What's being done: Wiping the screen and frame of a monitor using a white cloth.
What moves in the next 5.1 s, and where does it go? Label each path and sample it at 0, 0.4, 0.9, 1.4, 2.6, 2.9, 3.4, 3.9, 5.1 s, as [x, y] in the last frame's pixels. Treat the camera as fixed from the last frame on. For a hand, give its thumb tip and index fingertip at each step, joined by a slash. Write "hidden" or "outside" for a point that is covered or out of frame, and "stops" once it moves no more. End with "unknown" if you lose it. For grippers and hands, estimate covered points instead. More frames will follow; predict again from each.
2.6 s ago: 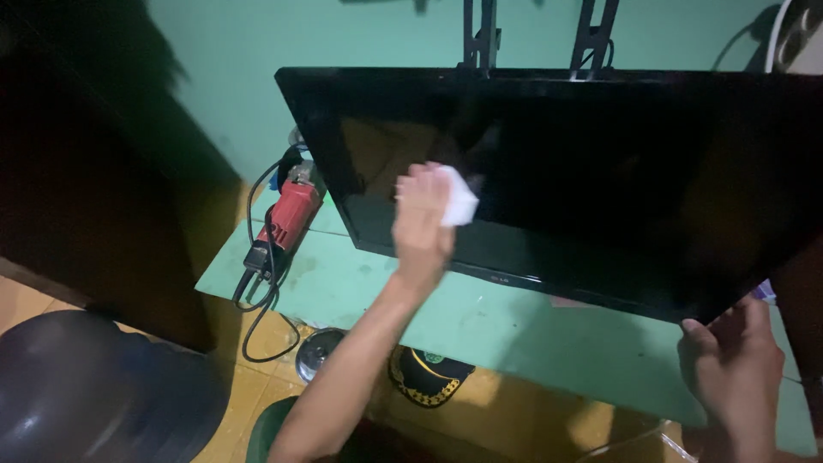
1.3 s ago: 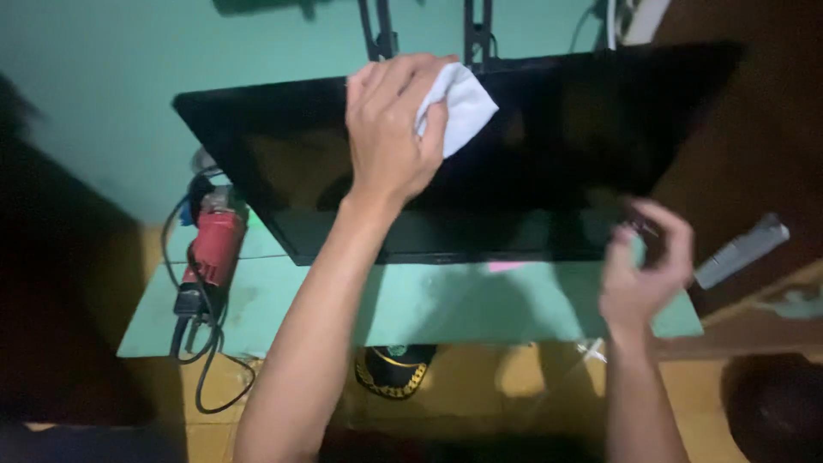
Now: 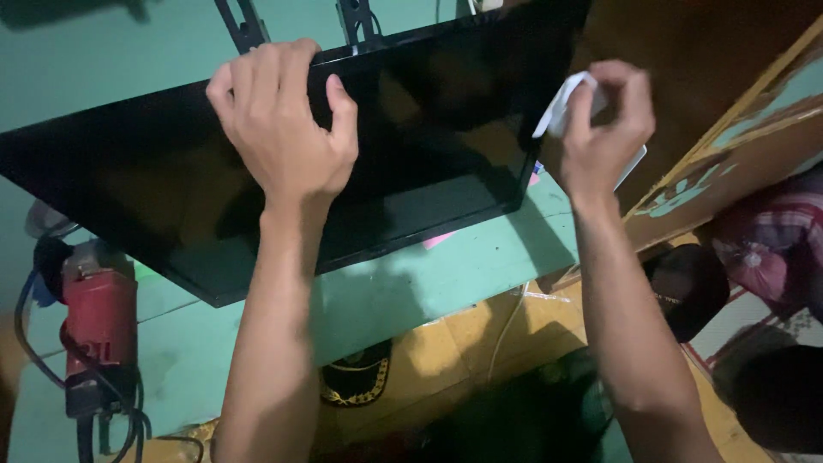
white cloth: [566, 104] [550, 61] [529, 140] [538, 118] [522, 167] [647, 69] [488, 154] [500, 6] [515, 16]
black flat-screen monitor: [341, 157] [345, 156] [347, 157] [352, 153] [360, 160] [362, 155] [354, 158] [338, 167] [332, 171]
right hand: [587, 86]/[589, 79] [567, 40]/[581, 47] [543, 129]/[549, 127] [549, 120]/[558, 113] [534, 162]/[542, 157] [650, 63]/[676, 73] [492, 173]/[490, 156] [489, 85]/[473, 20] [506, 72]/[491, 14]

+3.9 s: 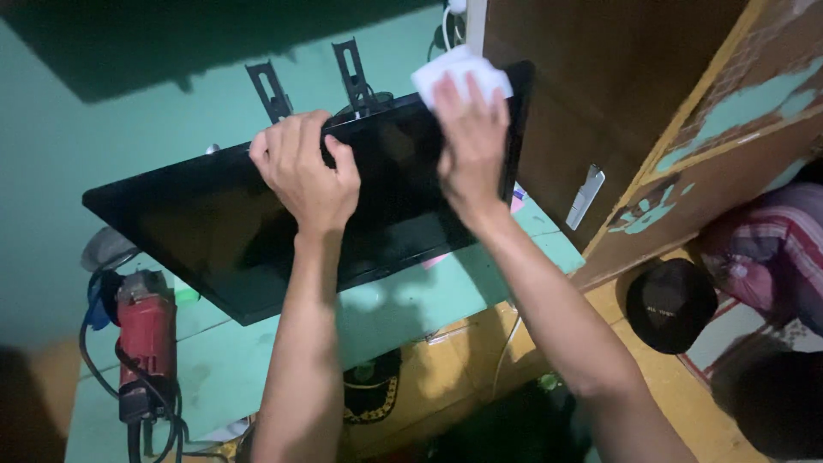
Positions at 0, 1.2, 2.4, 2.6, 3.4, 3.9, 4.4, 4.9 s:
white cloth: [460, 76] [470, 83] [514, 71] [462, 86] [515, 73] [426, 99] [508, 74] [519, 63]
black flat-screen monitor: [341, 199] [336, 203] [331, 208] stops
right hand: [459, 132]/[440, 87] [470, 122]/[451, 83] [503, 110]/[488, 73] [452, 131]/[434, 88] [503, 104]/[489, 72] [424, 142]/[402, 97] [519, 115]/[500, 76] [544, 77]/[540, 58]

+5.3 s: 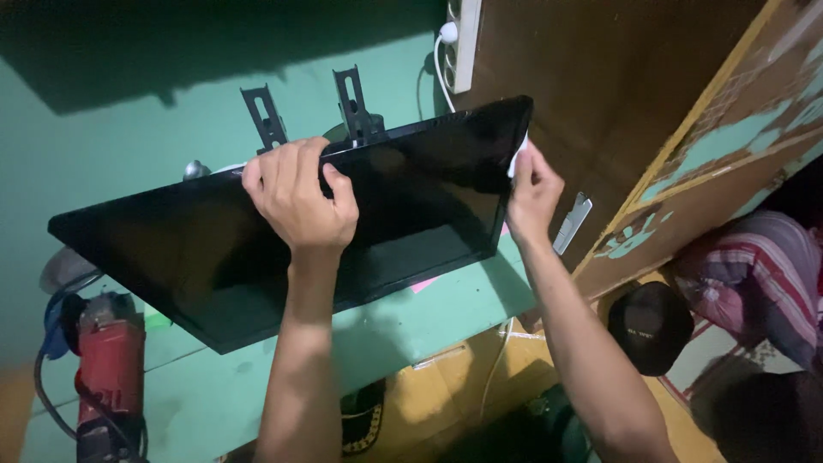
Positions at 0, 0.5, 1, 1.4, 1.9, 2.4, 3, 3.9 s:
white cloth: [518, 156] [523, 124] [516, 135] [514, 136] [516, 187] [524, 141] [505, 231] [459, 175]
right hand: [522, 151]/[519, 136] [517, 135]/[519, 122] [497, 153]/[516, 128] [494, 164]/[512, 133] [505, 213]/[503, 186] [512, 166]/[511, 140] [496, 252]/[490, 238] [447, 198]/[440, 183]

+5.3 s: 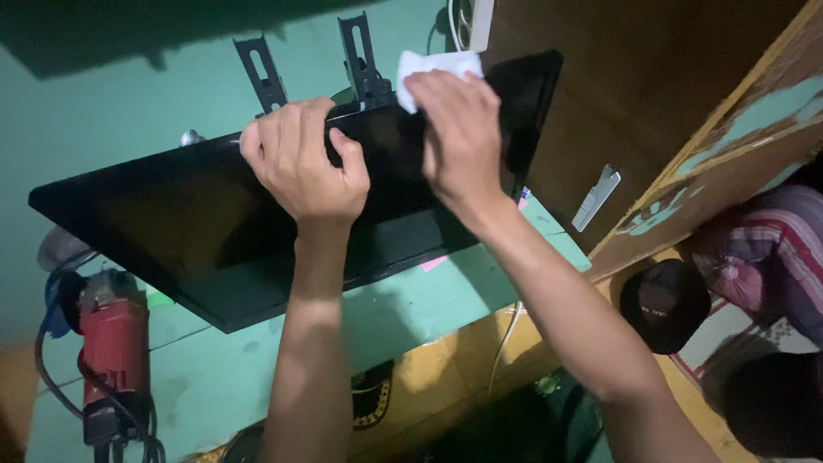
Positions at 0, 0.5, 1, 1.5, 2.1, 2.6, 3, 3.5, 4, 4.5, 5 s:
white cloth: [436, 72] [520, 51] [385, 88] [502, 59] [455, 72] [365, 100] [512, 61] [430, 80] [501, 58] [463, 71] [389, 95]
left hand: [340, 131]/[330, 106] [336, 133]/[326, 106] [333, 133]/[323, 106] [315, 139]/[318, 105] [178, 177]/[177, 175] [177, 172]/[179, 172] [177, 170]/[182, 171] [174, 171]/[181, 179] [179, 172]/[186, 177] stops
right hand: [438, 122]/[412, 81] [519, 88]/[504, 51] [385, 134]/[367, 91] [494, 98]/[484, 63] [446, 112]/[435, 80] [372, 141]/[349, 104] [502, 98]/[494, 68] [418, 124]/[408, 87] [496, 94]/[487, 66] [455, 111]/[445, 77] [395, 137]/[375, 102]

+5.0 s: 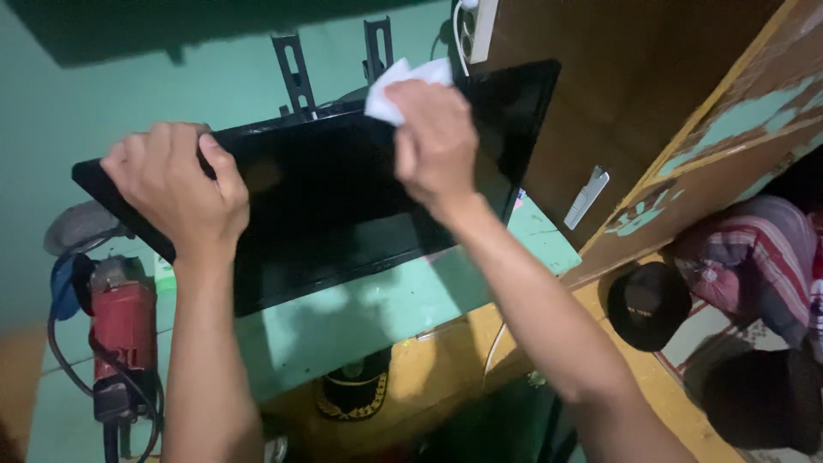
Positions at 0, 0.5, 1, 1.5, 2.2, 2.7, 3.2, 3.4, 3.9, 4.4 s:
white cloth: [405, 85] [525, 49] [414, 78] [500, 53] [397, 52] [379, 14] [387, 175] [414, 284] [457, 231] [463, 85]
black flat-screen monitor: [347, 186] [345, 184] [342, 198] [341, 190] [332, 173] [311, 141] [300, 282] [308, 359] [329, 305] [335, 193]
left hand: [207, 151]/[206, 155] [205, 142]/[204, 147] [208, 140]/[197, 144] [196, 134]/[188, 137] [182, 107]/[178, 110] [132, 89]/[133, 89] [80, 273]/[90, 276] [125, 360]/[130, 345] [178, 284]/[174, 274] [204, 153]/[197, 156]
right hand: [408, 125]/[392, 91] [517, 89]/[506, 57] [415, 120]/[399, 86] [489, 86]/[479, 59] [397, 84]/[381, 52] [380, 43]/[363, 13] [398, 220]/[368, 190] [417, 329]/[391, 310] [453, 265]/[438, 240] [459, 131]/[442, 84]

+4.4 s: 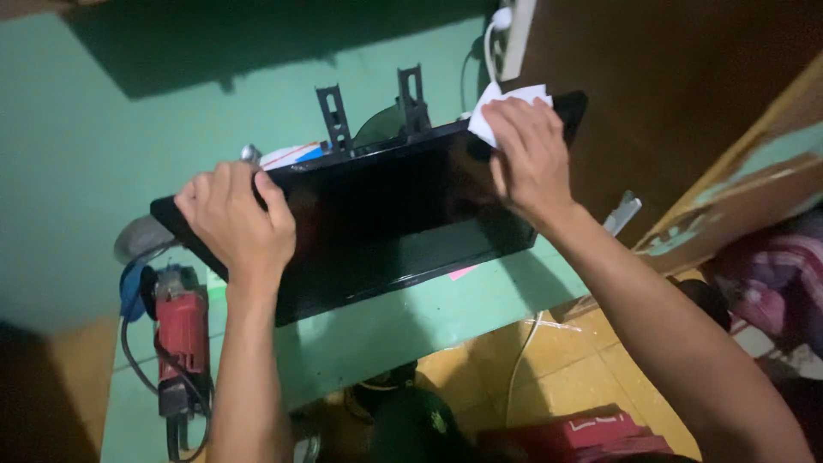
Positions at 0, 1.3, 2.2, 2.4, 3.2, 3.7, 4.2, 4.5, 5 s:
white cloth: [507, 108] [515, 107] [500, 114] [441, 139] [477, 123] [493, 120] [460, 128] [437, 133] [541, 132]
left hand: [266, 177]/[259, 179] [268, 177]/[259, 180] [271, 179]/[263, 180] [270, 182]/[263, 181] [270, 182]/[263, 184] [271, 184]/[263, 186] [272, 185]/[264, 186] [272, 184]/[265, 169] [203, 248]/[156, 233]
right hand: [500, 151]/[488, 108] [502, 140]/[497, 113] [491, 147]/[484, 117] [442, 174]/[428, 141] [473, 158]/[463, 128] [489, 154]/[479, 124] [457, 168]/[444, 131] [439, 168]/[422, 136] [528, 167]/[530, 125]

